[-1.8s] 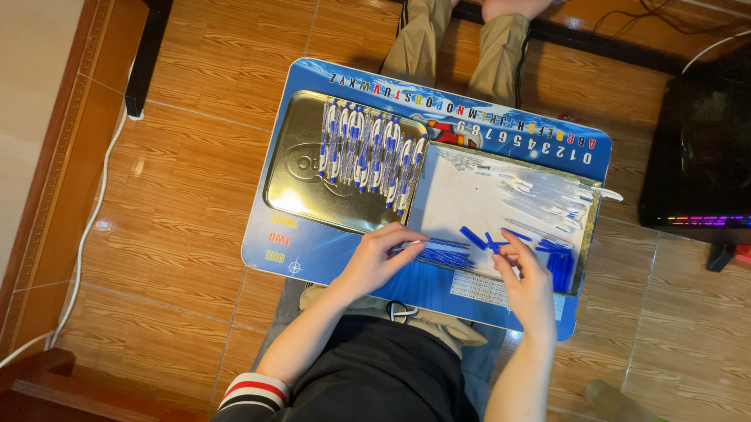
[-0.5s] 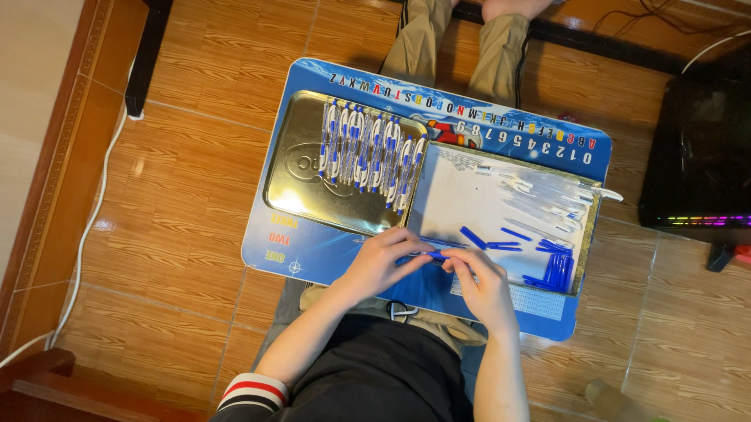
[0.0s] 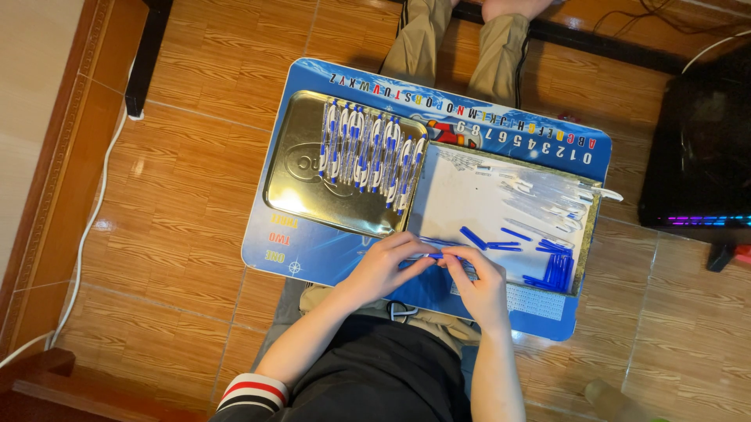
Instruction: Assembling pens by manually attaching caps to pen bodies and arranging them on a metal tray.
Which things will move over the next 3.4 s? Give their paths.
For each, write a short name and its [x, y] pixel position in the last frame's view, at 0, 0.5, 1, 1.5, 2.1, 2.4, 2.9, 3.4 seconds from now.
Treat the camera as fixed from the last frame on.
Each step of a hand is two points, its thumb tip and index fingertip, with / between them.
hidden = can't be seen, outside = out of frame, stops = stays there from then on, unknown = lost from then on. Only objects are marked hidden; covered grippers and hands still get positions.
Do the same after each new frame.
clear pen body with white clip: [413, 259] [413, 260] [411, 254] [391, 232] [356, 190] [325, 145] [322, 142] [317, 136]
left hand: [432, 260]/[437, 254] [432, 262]/[437, 256] [425, 251]/[434, 240] [406, 231]/[412, 230] [368, 197]/[365, 180] [321, 161]/[326, 143] [328, 166]/[325, 144] [335, 160]/[324, 139]
right hand: [450, 255]/[442, 251] [441, 255]/[451, 243] [444, 248]/[435, 250] [468, 224]/[457, 226] [467, 227]/[455, 228] stops

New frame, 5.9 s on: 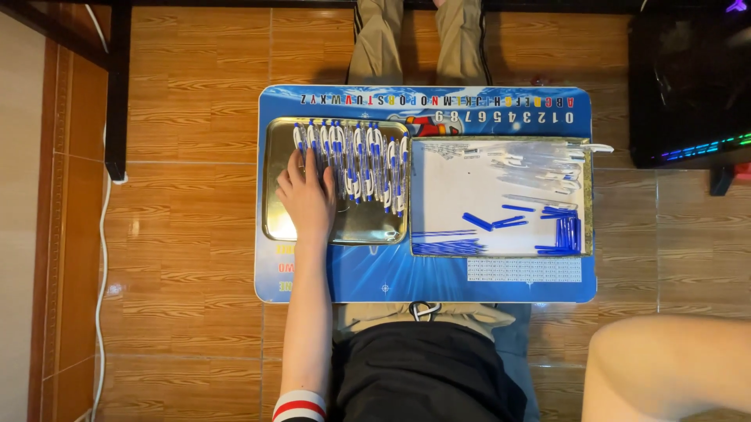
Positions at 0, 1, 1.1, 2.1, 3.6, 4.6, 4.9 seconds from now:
clear pen body with white clip: [532, 199] hidden hidden [408, 231] [367, 232] stops
left hand: [330, 168]/[311, 151] [405, 218]/[409, 213] [405, 218]/[409, 213] [399, 247]/[397, 233] [371, 228]/[383, 244] stops
right hand: [718, 293]/[716, 219] [505, 213]/[506, 208] [506, 214]/[507, 208] [446, 206]/[442, 206] [418, 182]/[417, 166] [431, 181]/[424, 164] [435, 186]/[426, 167]

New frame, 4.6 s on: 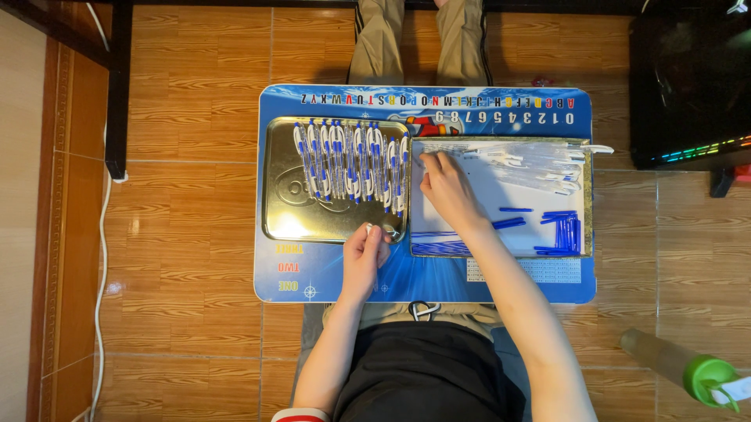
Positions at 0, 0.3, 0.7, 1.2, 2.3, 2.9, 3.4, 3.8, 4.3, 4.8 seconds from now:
clear pen body with white clip: [370, 230] [370, 230] [386, 237] [392, 239] [403, 247] stops
left hand: [375, 226]/[387, 241] [376, 227]/[388, 241] [398, 237]/[406, 231] [403, 242]/[414, 237] [415, 246]/[421, 244] stops
right hand: [430, 177]/[422, 161] [434, 182]/[424, 163] [448, 188]/[441, 174] [439, 197]/[434, 190] [416, 239]/[415, 238] [418, 242]/[414, 241] [418, 242]/[413, 241] [425, 232]/[419, 229] [450, 245]/[450, 239] [451, 231]/[445, 227]

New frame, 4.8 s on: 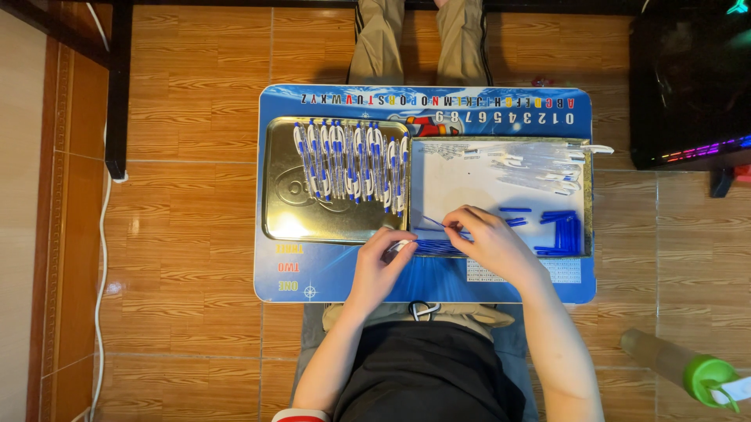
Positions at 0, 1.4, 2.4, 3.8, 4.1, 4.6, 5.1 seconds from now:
clear pen body with white clip: [398, 246] [411, 244] [396, 231] [403, 235] [414, 245] [423, 257] [425, 261]
thin blue ink refill: [446, 226] [441, 244] hidden hidden hidden hidden hidden
blue pen cap: [514, 220] [514, 220] [514, 220] [505, 227] [474, 237] [453, 252] [454, 255]
left hand: [414, 246]/[418, 240] [425, 244]/[428, 242] [409, 234]/[411, 227] [413, 237]/[416, 228] [429, 248]/[436, 236] [439, 257]/[445, 250] [442, 262]/[446, 257]
right hand: [451, 231]/[445, 227] [457, 245]/[446, 243] [500, 237]/[504, 219] [507, 236]/[506, 223] [471, 243]/[469, 227] [460, 251]/[449, 246] [453, 257]/[457, 252]

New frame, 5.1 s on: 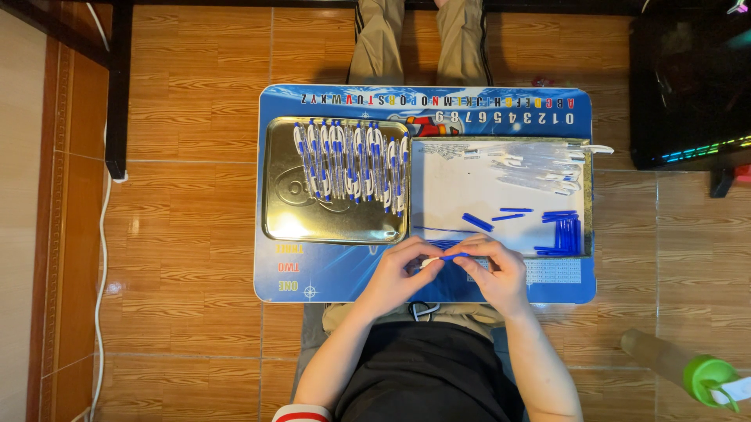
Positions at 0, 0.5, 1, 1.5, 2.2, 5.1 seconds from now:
clear pen body with white clip: [425, 261] [423, 260] [427, 260] [426, 261] [415, 245] [312, 183]
left hand: [442, 262]/[446, 257] [438, 260]/[444, 253] [441, 262]/[444, 255] [439, 260]/[444, 255] [427, 251]/[428, 233] [341, 193]/[333, 177]
right hand: [453, 258]/[457, 252] [451, 258]/[448, 251] [454, 259]/[445, 259] [455, 253]/[456, 242] [472, 234]/[462, 216] outside/[702, 236]

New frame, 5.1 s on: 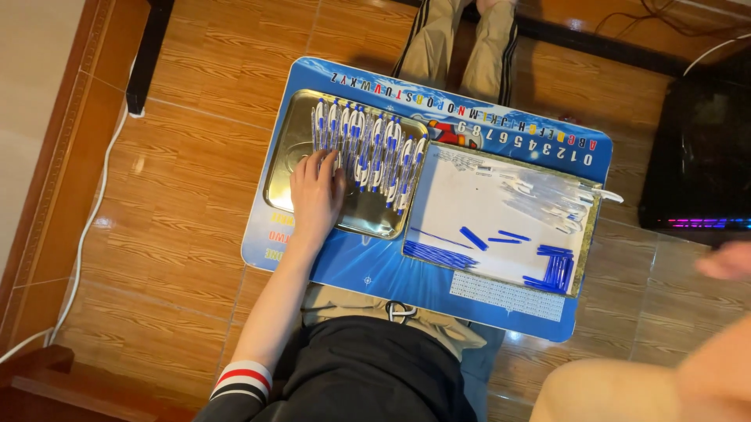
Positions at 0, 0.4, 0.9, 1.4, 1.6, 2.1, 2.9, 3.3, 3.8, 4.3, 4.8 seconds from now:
clear pen body with white clip: hidden hidden hidden hidden [483, 215] [444, 222] [428, 215] [428, 215] [414, 212] stops
left hand: [340, 171]/[336, 153] [379, 181]/[384, 165] [413, 189]/[419, 182] [426, 203]/[434, 196] [443, 215]/[450, 199] [430, 224]/[429, 216] [415, 225]/[423, 214] [415, 226]/[423, 216] [411, 222]/[416, 207] [412, 220]/[416, 211] [414, 222]/[419, 215]
right hand: outside/[682, 260] [499, 208]/[509, 198] [508, 207]/[514, 203] [510, 210]/[515, 209] [488, 218]/[490, 215] [458, 234]/[454, 225] [443, 178]/[442, 167] [447, 174]/[445, 171] [451, 177]/[449, 162] [434, 210]/[434, 206] [431, 214]/[431, 209]

